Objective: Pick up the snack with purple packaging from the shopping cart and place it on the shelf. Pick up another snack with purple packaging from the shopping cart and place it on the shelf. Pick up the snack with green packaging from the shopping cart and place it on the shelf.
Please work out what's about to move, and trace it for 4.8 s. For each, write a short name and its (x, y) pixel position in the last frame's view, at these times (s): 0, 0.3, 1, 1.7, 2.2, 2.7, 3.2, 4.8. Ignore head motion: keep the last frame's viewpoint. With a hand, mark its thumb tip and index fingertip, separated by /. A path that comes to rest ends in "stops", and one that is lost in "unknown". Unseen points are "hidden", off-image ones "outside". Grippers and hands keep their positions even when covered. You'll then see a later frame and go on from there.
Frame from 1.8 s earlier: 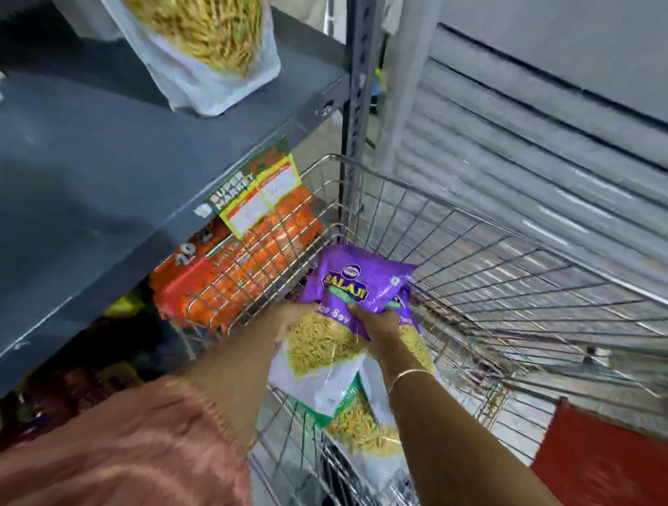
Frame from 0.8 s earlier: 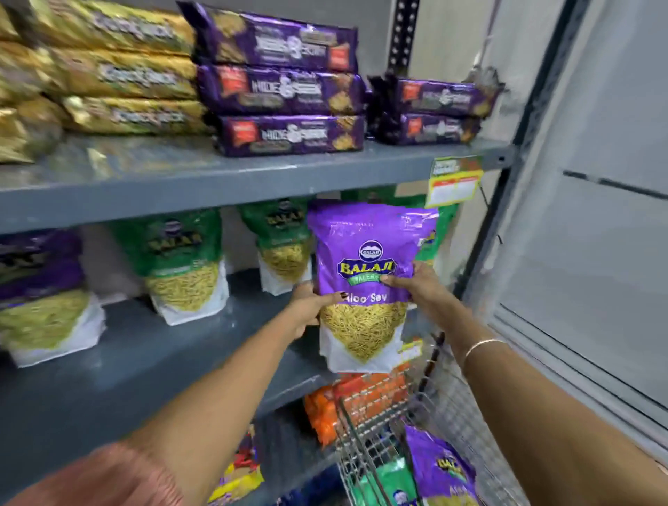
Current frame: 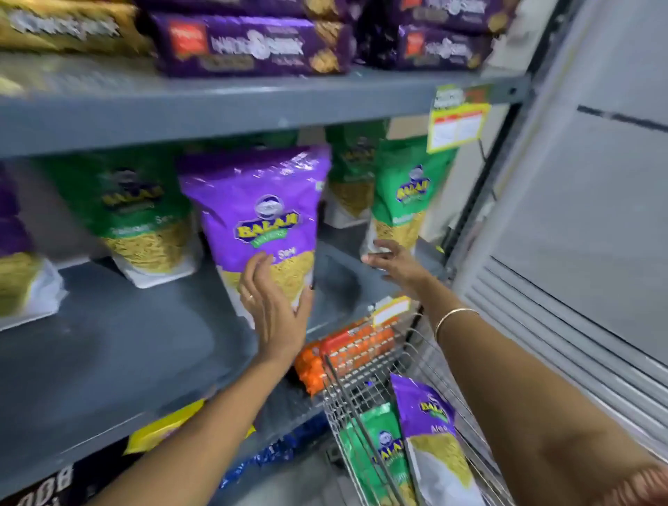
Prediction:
purple Balaji Aloo Sev pouch: (434, 443) (434, 443) (434, 444) (407, 343) (84, 325) (83, 303) (108, 289) hidden
green Balaji Ratlami Sev pouch: (379, 459) (379, 459) (379, 459) (379, 459) (379, 459) hidden hidden (428, 464)
left hand: (305, 281)/(268, 258) (410, 372)/(403, 375) (431, 450)/(427, 446) (396, 347)/(376, 324) (104, 343)/(92, 311) (92, 342)/(88, 308) (134, 341)/(110, 313) (414, 467)/(405, 479)
right hand: (361, 260)/(368, 247) (451, 370)/(454, 378) (442, 446)/(437, 447) (414, 351)/(411, 324) (151, 336)/(174, 286) (138, 338)/(157, 285) (146, 335)/(162, 300) (431, 476)/(434, 466)

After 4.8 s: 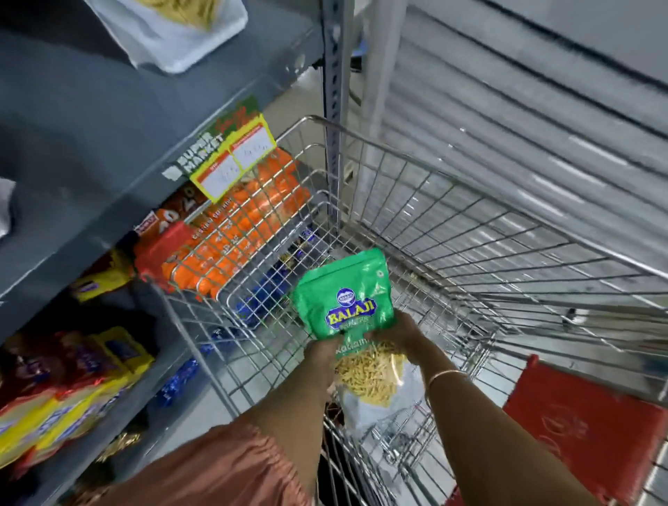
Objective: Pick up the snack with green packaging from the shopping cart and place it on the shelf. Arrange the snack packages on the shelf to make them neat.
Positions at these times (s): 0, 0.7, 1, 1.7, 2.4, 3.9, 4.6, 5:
green Balaji Ratlami Sev pouch: (357, 336) (62, 281) hidden hidden outside outside stops
left hand: (347, 333)/(342, 343) outside unknown
right hand: (367, 337)/(373, 321) (90, 336)/(105, 262) unknown

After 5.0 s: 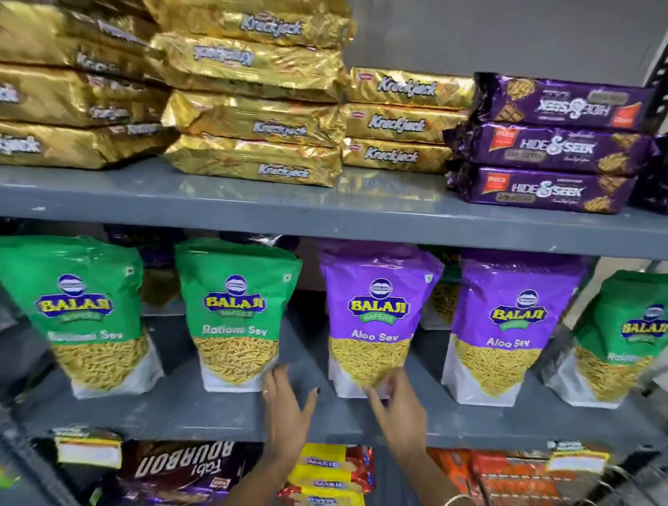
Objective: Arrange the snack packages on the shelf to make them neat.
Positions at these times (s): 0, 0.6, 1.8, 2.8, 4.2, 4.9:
purple Balaji Aloo Sev pouch: (507, 329) (507, 329) (507, 329) (507, 329) (522, 333) (532, 335)
green Balaji Ratlami Sev pouch: (236, 315) (256, 311) (241, 322) stops
left hand: (316, 392)/(291, 370) (228, 380)/(219, 358) (354, 394)/(324, 356) (444, 413)/(425, 380) (455, 420)/(435, 385) (361, 366)/(340, 338)
right hand: (365, 387)/(383, 386) (255, 373)/(268, 349) (385, 373)/(414, 356) (501, 376)/(529, 378) (510, 378)/(537, 377) (460, 266)/(447, 261)

